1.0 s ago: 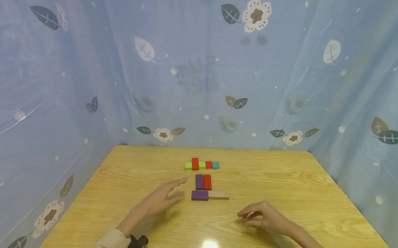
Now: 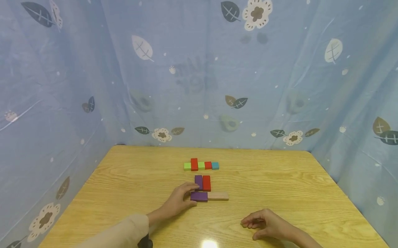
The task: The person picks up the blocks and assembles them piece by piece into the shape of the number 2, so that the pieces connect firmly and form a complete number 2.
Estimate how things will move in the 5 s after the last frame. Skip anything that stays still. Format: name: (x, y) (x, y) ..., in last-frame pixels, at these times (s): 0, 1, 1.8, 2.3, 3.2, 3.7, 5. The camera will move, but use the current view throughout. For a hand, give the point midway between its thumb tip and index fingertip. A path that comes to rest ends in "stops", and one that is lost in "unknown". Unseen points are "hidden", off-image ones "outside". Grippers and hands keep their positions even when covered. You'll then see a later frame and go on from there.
purple rectangular block: (199, 196) (199, 197) (201, 208) (203, 216) (204, 222) stops
plain wooden long block: (218, 196) (218, 196) (218, 196) (218, 196) (218, 196) (218, 196) (229, 191)
left hand: (199, 196) (200, 199) (201, 213) (204, 221) (200, 227) stops
right hand: (250, 232) (249, 231) (249, 232) (249, 232) (246, 198) (226, 185) (232, 194)

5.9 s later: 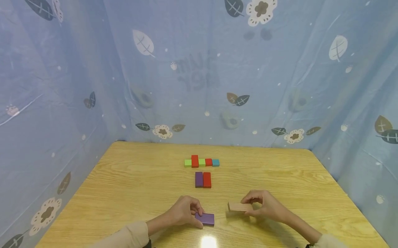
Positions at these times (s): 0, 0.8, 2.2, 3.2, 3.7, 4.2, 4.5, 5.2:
plain wooden long block: (240, 207) (236, 219) (228, 220) (225, 220) (222, 219) stops
left hand: (203, 223) (203, 223) (203, 224) (203, 224) (203, 224) (204, 224) (205, 206) (201, 169)
right hand: (245, 210) (240, 221) (231, 222) (216, 223) stops

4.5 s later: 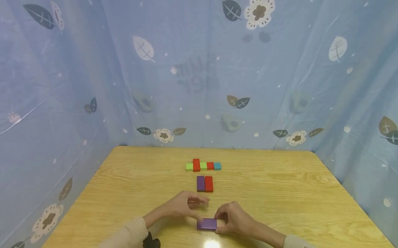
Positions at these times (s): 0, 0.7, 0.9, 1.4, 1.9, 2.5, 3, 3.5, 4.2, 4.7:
purple rectangular block: (201, 183) (201, 183) (201, 183) (201, 183) (195, 180) (201, 197) (203, 207) (206, 207) stops
left hand: (206, 210) (203, 172) (205, 179) (204, 184) (199, 180) (204, 200) (206, 209) stops

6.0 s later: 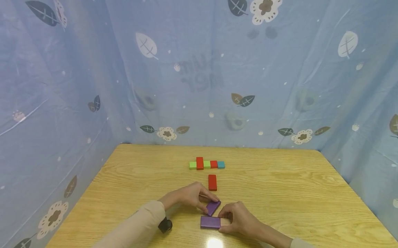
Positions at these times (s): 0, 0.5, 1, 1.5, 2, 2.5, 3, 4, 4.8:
red rectangular block: (213, 183) (213, 183) (213, 183) (213, 183) (213, 183) (213, 183) (213, 183) (215, 175) (226, 187)
left hand: (214, 209) (210, 214) (210, 219) stops
right hand: (219, 227) (219, 227) (219, 227) (220, 227) (225, 198) (220, 170) (214, 178) (221, 176) (230, 186)

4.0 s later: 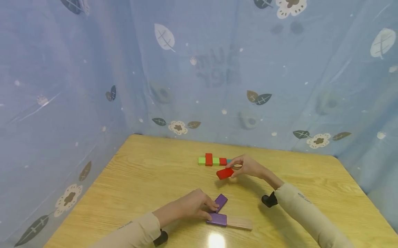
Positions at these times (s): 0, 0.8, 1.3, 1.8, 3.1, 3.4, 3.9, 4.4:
red rectangular block: (225, 174) (235, 186) (233, 188) (234, 187) (228, 188) stops
right hand: (230, 175) (239, 185) (235, 187) (236, 185) (229, 186) (234, 178) (248, 149) (241, 154)

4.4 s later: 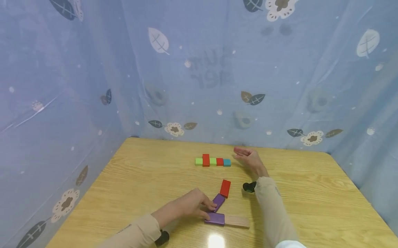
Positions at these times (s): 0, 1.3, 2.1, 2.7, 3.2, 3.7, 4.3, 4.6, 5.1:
small blue cube: (227, 163) (229, 159) (232, 159) (228, 169) (226, 175) stops
right hand: (237, 153) (233, 160) (236, 160) (232, 172) (230, 177) (231, 178) (234, 172) (233, 152) (226, 152)

